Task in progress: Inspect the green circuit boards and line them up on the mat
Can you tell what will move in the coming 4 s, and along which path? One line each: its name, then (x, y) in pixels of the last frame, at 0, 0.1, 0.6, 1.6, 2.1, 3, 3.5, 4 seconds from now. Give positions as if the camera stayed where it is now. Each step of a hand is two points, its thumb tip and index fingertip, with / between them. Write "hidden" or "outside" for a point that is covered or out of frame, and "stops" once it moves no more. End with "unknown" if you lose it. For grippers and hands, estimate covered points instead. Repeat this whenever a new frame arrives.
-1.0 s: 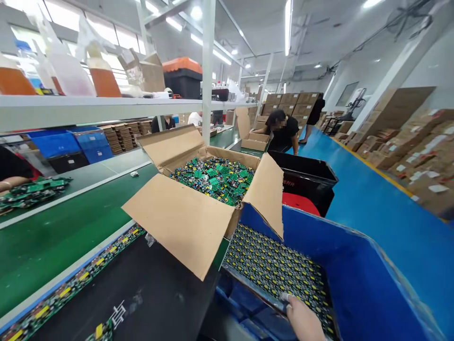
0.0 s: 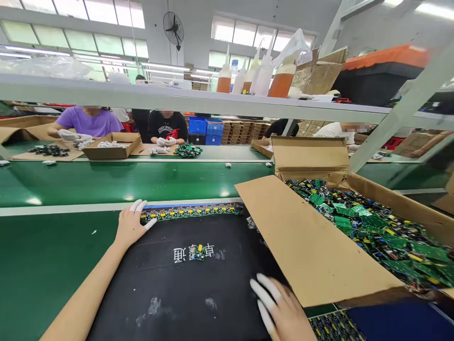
small green circuit board with yellow component: (198, 253) (198, 253) (198, 253) (198, 253) (195, 249) (141, 234) stops
left hand: (152, 214)/(145, 198) (150, 212)/(143, 199) (145, 211)/(142, 198) (150, 211)/(149, 201) (196, 256)/(199, 240) (142, 239)/(134, 226) (129, 236)/(139, 228) (131, 236)/(143, 230)
right hand: (258, 286)/(248, 265) (250, 256)/(244, 243) (237, 218)/(234, 211) stops

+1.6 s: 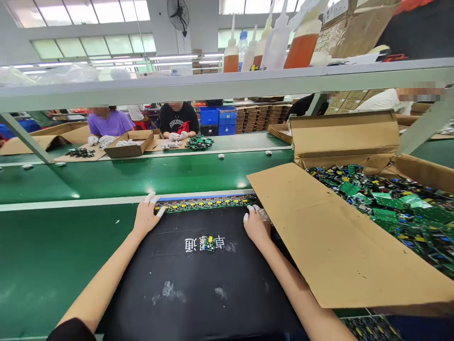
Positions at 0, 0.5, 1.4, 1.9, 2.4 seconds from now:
small green circuit board with yellow component: (209, 243) (207, 241) (156, 225) stops
left hand: (164, 204)/(162, 195) (208, 248)/(210, 233) (157, 230)/(150, 218) (145, 227)/(155, 220) (148, 227)/(158, 222)

